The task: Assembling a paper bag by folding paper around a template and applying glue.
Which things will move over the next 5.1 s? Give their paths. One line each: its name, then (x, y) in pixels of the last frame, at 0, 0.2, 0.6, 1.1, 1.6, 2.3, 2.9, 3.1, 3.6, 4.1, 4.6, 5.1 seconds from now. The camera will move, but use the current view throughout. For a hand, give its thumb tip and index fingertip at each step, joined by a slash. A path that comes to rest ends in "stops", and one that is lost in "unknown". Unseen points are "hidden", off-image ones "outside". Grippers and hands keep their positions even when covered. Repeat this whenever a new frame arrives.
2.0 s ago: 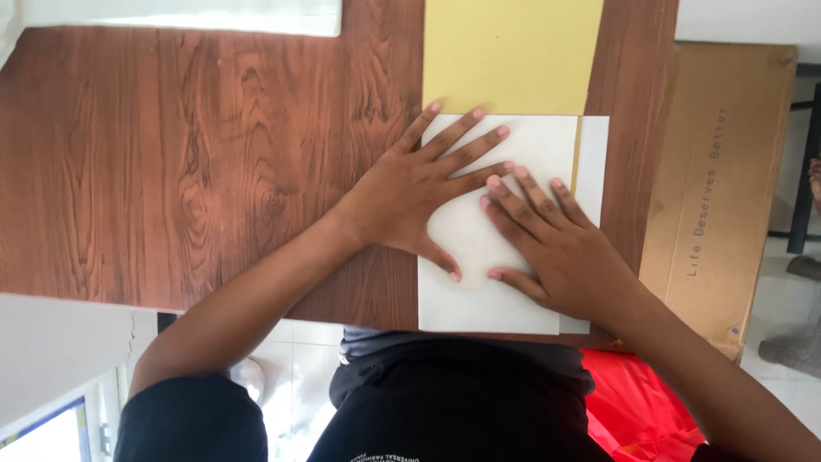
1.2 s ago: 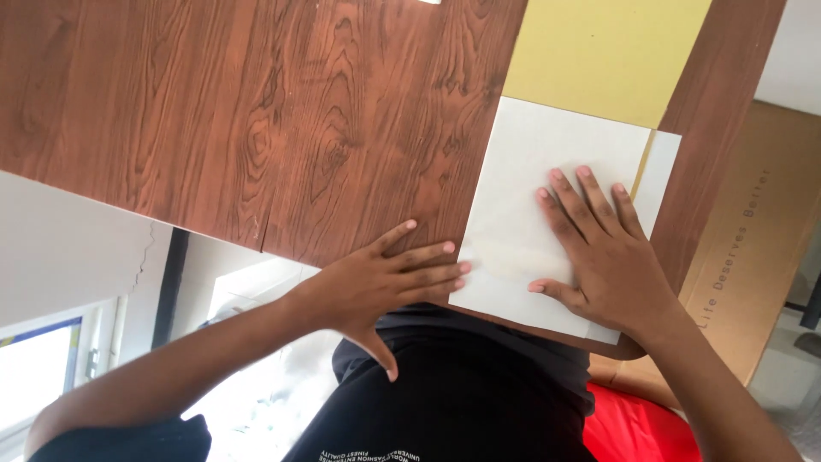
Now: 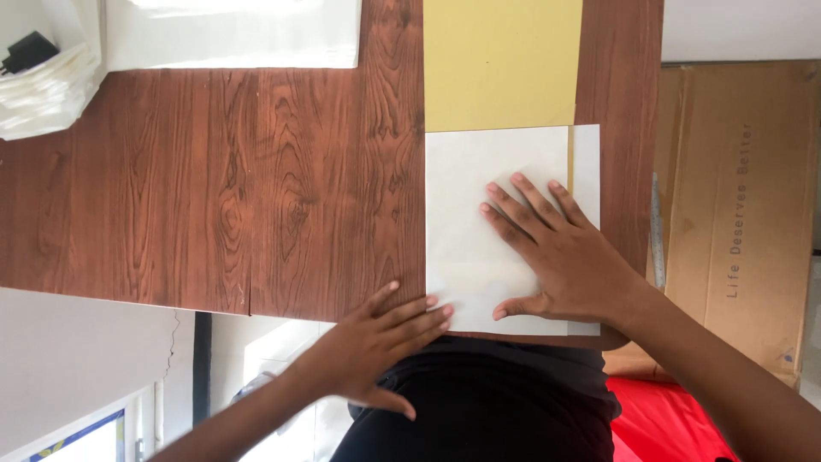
white folded paper sheet: (512, 231) (514, 231) (514, 239) (509, 249) (506, 233) (499, 233) (493, 234) (492, 234) (494, 231) (496, 227) (495, 230) (481, 235)
left hand: (417, 418)/(450, 318) (428, 366)/(444, 301) (487, 187)/(509, 147) (499, 195)/(505, 144) (509, 198)/(516, 146) (521, 204)/(516, 139) (522, 204)/(515, 141) (523, 204)/(518, 141) (525, 201)/(562, 166) (529, 199)/(563, 163) (540, 234)/(560, 164) (526, 233)/(536, 167)
right hand: (491, 322)/(483, 205) (488, 320)/(480, 208) (485, 319)/(480, 219) (510, 427)/(504, 339) (590, 303)/(611, 260) (565, 264)/(582, 242) (529, 265)/(552, 216) (518, 279)/(545, 222) (547, 271)/(542, 221) (545, 292)/(565, 234) (531, 355)/(546, 286) (531, 375)/(536, 321)

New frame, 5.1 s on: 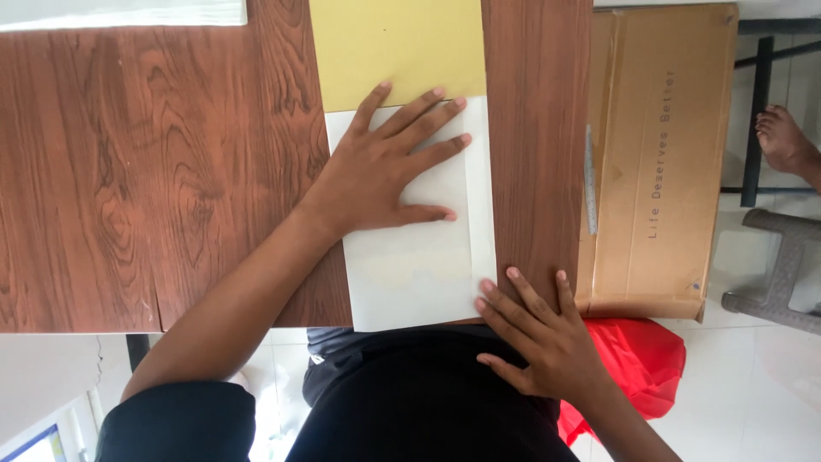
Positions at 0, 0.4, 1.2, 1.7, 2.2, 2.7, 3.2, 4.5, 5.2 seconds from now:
white folded paper sheet: (416, 216) (418, 212) (415, 212) (419, 210) (417, 218) (417, 215) (415, 214) (405, 234) (429, 219)
left hand: (461, 213)/(469, 138) (460, 213)/(471, 137) (451, 166)/(452, 106) (442, 151)/(453, 106) (444, 149)/(450, 107) (443, 147)/(462, 102) (443, 149)/(461, 110) (435, 146)/(442, 122) (424, 163)/(440, 133)
right hand: (476, 351)/(477, 300) (513, 313)/(495, 288) (490, 181)/(472, 178) (471, 174)/(478, 171) (468, 160)/(455, 126) (469, 165)/(459, 142) (467, 191)/(455, 164) (470, 354)/(465, 337) (518, 207)/(560, 162)

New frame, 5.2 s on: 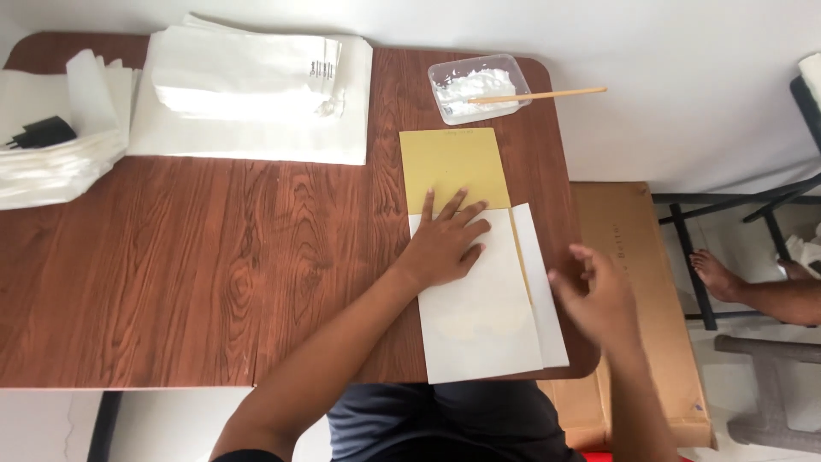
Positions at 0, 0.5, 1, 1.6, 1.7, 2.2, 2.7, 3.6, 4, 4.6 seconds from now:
wooden glue stick: (536, 95) (544, 83) (579, 31) (631, 225) (629, 250) (604, 260) (617, 254) (621, 239) (619, 248) (653, 254)
left hand: (479, 250)/(488, 232) (467, 249)/(486, 232) (472, 243)/(481, 224) (471, 244)/(484, 221) (475, 244)/(485, 221) (490, 262)/(487, 221) (501, 283)/(489, 212) (503, 310)/(491, 210) stops
right hand: (550, 276)/(571, 248) (571, 76)/(555, 87) (566, 39)/(562, 51) (654, 237)/(644, 235) (647, 262)/(634, 260) (613, 272)/(602, 266) (624, 262)/(611, 263) (624, 248)/(615, 262) (617, 253)/(605, 265) (655, 259)/(644, 258)

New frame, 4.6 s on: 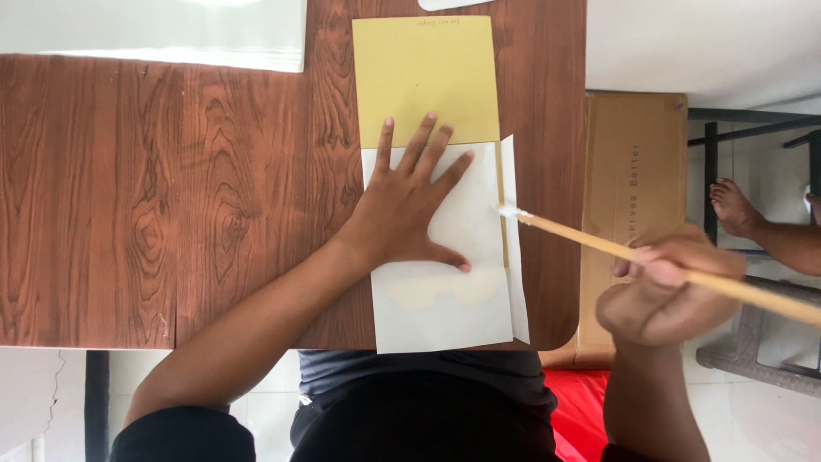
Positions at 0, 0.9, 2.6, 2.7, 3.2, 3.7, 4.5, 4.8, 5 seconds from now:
wooden glue stick: (667, 268) (562, 120) (664, 283) (709, 186) outside outside (665, 323) (637, 344) (618, 346)
left hand: (472, 274)/(470, 155) (469, 290)/(466, 198) (468, 291)/(459, 165) (472, 290)/(458, 173) (471, 292)/(453, 186) stops
right hand: (669, 262)/(653, 245) (565, 100)/(571, 115) (673, 306)/(704, 311) (778, 190)/(780, 189) outside outside (695, 346)/(692, 332) (657, 370)/(653, 337) (636, 371)/(624, 335)

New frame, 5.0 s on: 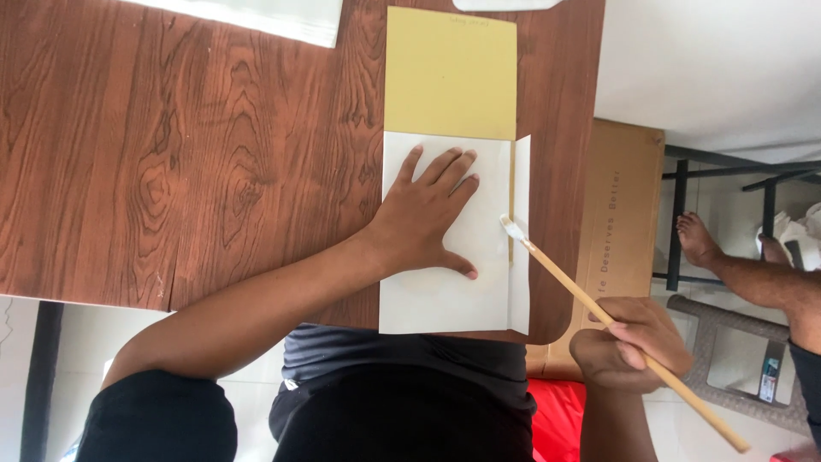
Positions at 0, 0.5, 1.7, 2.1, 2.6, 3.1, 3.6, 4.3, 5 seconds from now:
wooden glue stick: (625, 334) (657, 343) (653, 340) (650, 340) (658, 209) (640, 173) (638, 277) (652, 376) (707, 91)
right hand: (643, 355)/(628, 325) (652, 355)/(654, 320) (671, 351)/(658, 331) (693, 365)/(680, 335) (698, 210)/(664, 205) (665, 168)/(640, 167) (659, 273)/(650, 270) (667, 366)/(617, 375) (730, 123)/(773, 105)

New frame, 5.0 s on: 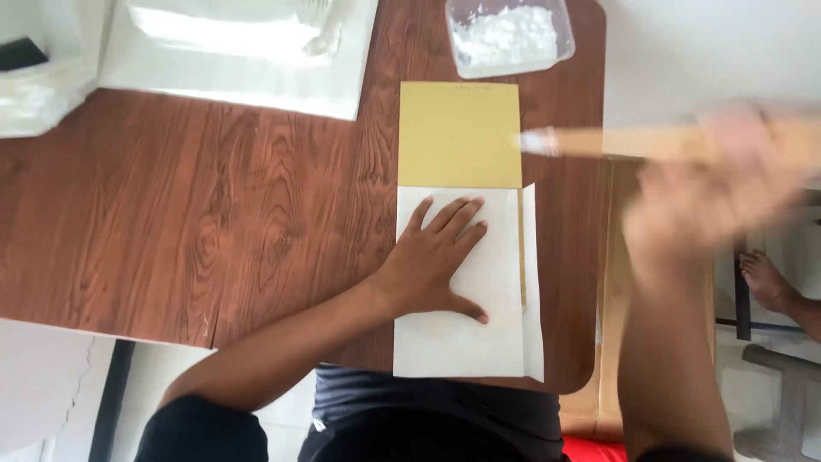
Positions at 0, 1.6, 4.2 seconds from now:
wooden glue stick: (686, 140) (675, 374) (626, 444)
right hand: (716, 168)/(754, 150) (749, 394)/(748, 369) outside/(663, 461)

